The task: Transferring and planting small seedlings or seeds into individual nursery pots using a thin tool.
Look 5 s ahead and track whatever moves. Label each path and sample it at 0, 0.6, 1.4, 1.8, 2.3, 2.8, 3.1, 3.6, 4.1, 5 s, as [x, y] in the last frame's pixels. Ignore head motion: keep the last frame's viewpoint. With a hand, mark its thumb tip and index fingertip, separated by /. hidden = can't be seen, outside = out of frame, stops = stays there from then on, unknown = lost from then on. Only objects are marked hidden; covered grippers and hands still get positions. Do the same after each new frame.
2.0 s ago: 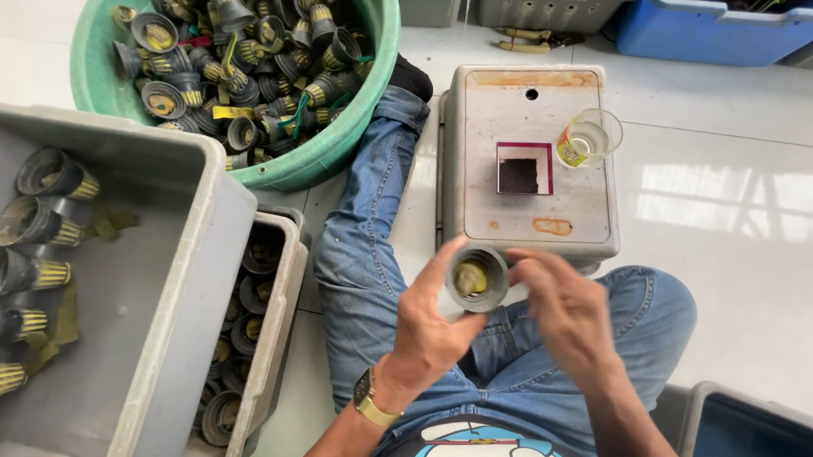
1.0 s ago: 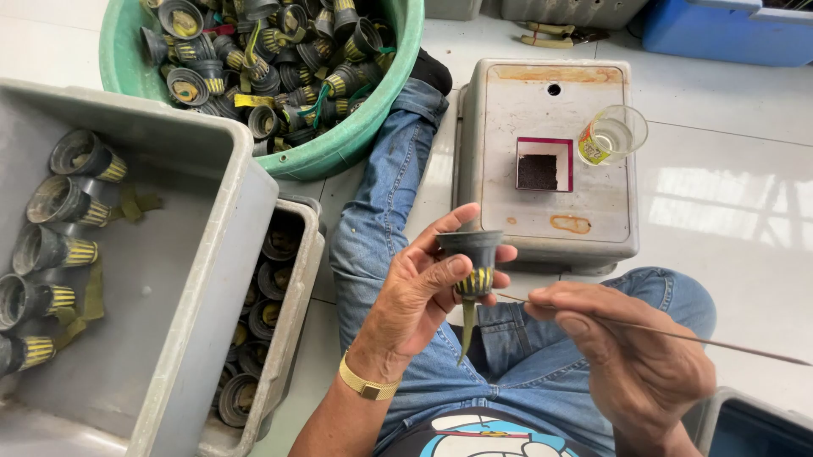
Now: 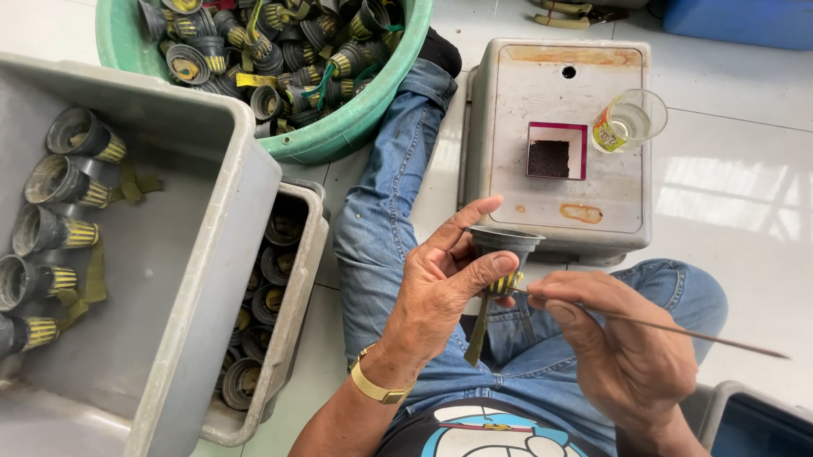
black plastic net pot with yellow sponge and wick: [503, 256] [501, 252] [512, 251] [515, 252] [511, 253] [519, 259] [522, 258] [519, 254] [519, 253] [509, 249]
thin wooden stick: [648, 322] [630, 256] [685, 292] [660, 270] [685, 306] [684, 331] [683, 332] [687, 329] [686, 322] [677, 306]
left hand: [507, 262]/[500, 201] [515, 256]/[505, 207] [510, 249]/[512, 198] [514, 251]/[511, 201] [498, 242]/[506, 193] [514, 263]/[512, 199] [519, 266]/[514, 203] [519, 258]/[515, 198] [513, 257]/[510, 190] [511, 249]/[506, 200]
right hand: [552, 296]/[558, 277] [540, 283]/[537, 277] [568, 279]/[567, 271] [558, 281]/[554, 275] [576, 286]/[570, 275] [566, 290]/[570, 276] [570, 288]/[573, 277] [573, 287]/[573, 277] [581, 289]/[577, 276] [570, 285]/[562, 274]

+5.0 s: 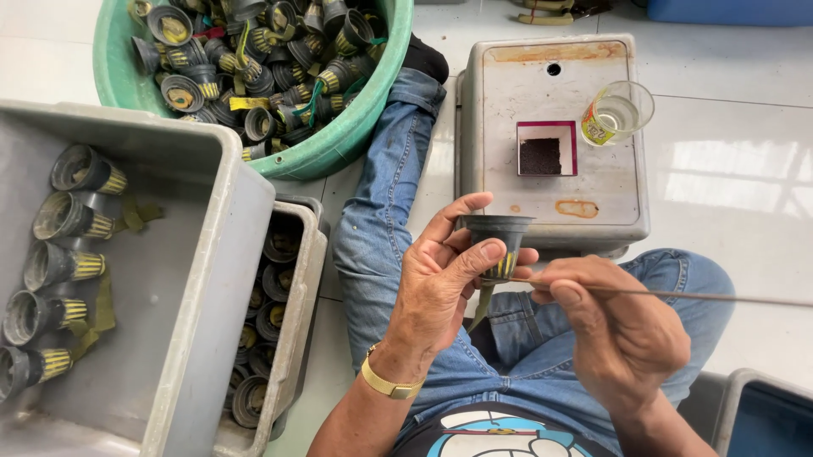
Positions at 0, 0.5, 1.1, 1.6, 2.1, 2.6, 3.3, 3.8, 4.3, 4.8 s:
black plastic net pot with yellow sponge and wick: [495, 245] [500, 243] [500, 250] [503, 250] [501, 247] [509, 245] stops
thin wooden stick: [661, 293] [636, 306] [660, 307] [634, 262] [670, 304] [663, 318] [681, 321] [668, 323] [682, 324] [678, 330]
left hand: [496, 245]/[490, 197] [510, 254]/[499, 199] [495, 250]/[496, 192] [506, 256]/[499, 201] [491, 247]/[488, 190] [509, 258]/[496, 193] [499, 253]/[502, 187] [509, 258]/[506, 190] [487, 246]/[493, 174] [505, 254]/[506, 183]
right hand: [555, 278]/[547, 267] [535, 283]/[541, 267] [549, 281]/[548, 271] [544, 276]/[539, 270] [562, 283]/[559, 272] [552, 279]/[557, 265] [562, 285]/[564, 272] [554, 284]/[558, 272] stops

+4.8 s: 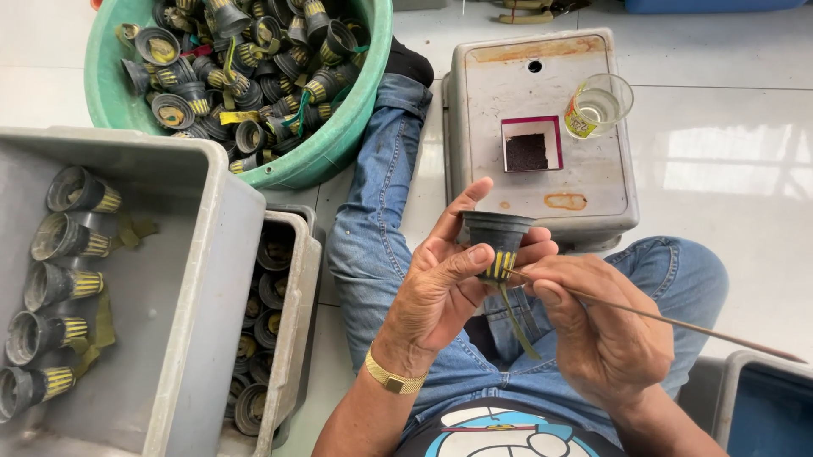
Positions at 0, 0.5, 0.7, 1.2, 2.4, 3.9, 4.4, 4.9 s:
thin wooden stick: [658, 316] [670, 317] [674, 316] [662, 319] [650, 317] [672, 329] [679, 312] [663, 308]
left hand: [487, 249]/[488, 178] [477, 246]/[469, 164] [481, 252]/[474, 177] [490, 258]/[477, 178] [498, 251]/[494, 180] [500, 251]/[504, 187] [481, 236]/[494, 181] [488, 238]/[507, 191]
right hand: [538, 278]/[545, 262] [571, 280]/[571, 266] [558, 280]/[556, 266] [547, 282]/[550, 264] [542, 282]/[547, 266] [548, 279]/[555, 265] [562, 278]/[562, 263] [552, 271]/[552, 260]

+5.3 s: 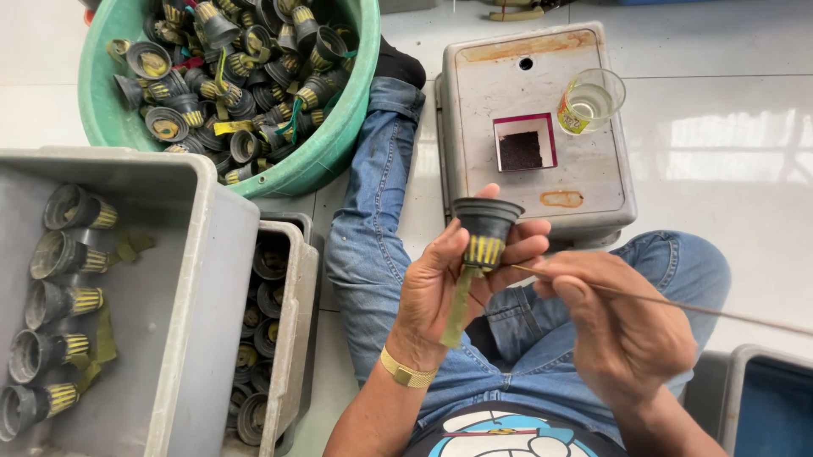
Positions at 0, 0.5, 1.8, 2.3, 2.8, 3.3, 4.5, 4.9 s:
black plastic net pot with yellow sponge and wick: [485, 230] [480, 251] [498, 294] [506, 293] [510, 300] [509, 293] [528, 303] [477, 182]
thin wooden stick: [663, 302] [683, 327] [602, 341] [607, 344] [626, 315] [607, 322] [592, 231] [652, 52]
left hand: [463, 228]/[496, 185] [496, 295]/[465, 195] [488, 312]/[489, 253] [491, 307]/[499, 254] [493, 312]/[504, 258] [496, 309]/[502, 251] [497, 314]/[531, 263] [464, 209]/[480, 167]
right hand: [554, 271]/[551, 258] [574, 289]/[573, 273] [520, 306]/[524, 288] [524, 305]/[530, 287] [537, 290]/[541, 277] [524, 296]/[528, 279] [580, 240]/[572, 231] [652, 52]/[647, 52]

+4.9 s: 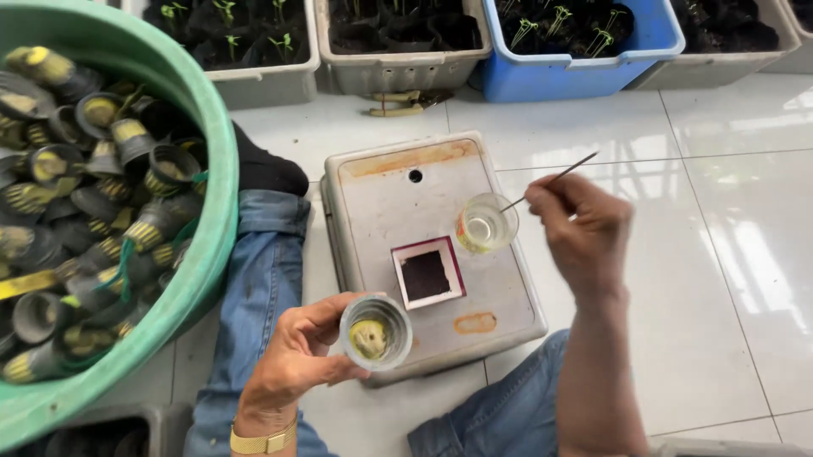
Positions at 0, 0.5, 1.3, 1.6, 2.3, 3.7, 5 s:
black plastic net pot with yellow sponge and wick: [375, 334] [374, 339] [353, 310] [357, 313] [378, 336] [381, 352] [365, 342]
thin wooden stick: [544, 184] [520, 179] [559, 188] [533, 197] [481, 252] [432, 275] [486, 267]
left hand: [362, 380]/[376, 309] [351, 360]/[374, 324] [348, 343]/[342, 280] [350, 345]/[348, 283] [357, 360]/[366, 300] [355, 371]/[383, 328] [363, 388]/[352, 303]
right hand: [544, 184]/[539, 183] [509, 184]/[508, 178] [538, 188]/[538, 184] [517, 193]/[519, 188] [468, 256]/[460, 249] [424, 283]/[422, 278] [525, 272]/[508, 275]

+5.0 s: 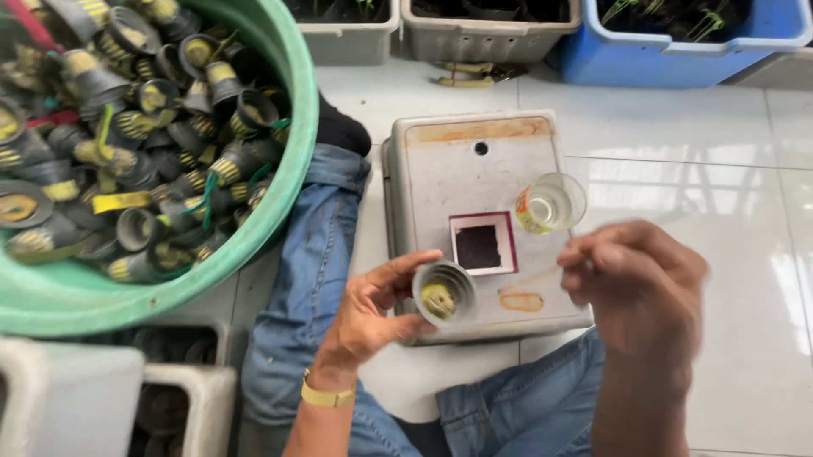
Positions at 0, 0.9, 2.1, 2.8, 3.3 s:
black plastic net pot with yellow sponge and wick: [443, 294] outside [478, 439] [473, 433] [461, 425]
thin wooden stick: [574, 241] outside outside outside outside
left hand: [437, 335]/[436, 258] outside/[470, 442] outside/[477, 443] outside/[472, 438] [449, 456]/[465, 431]
right hand: [616, 250]/[597, 251] outside outside outside outside

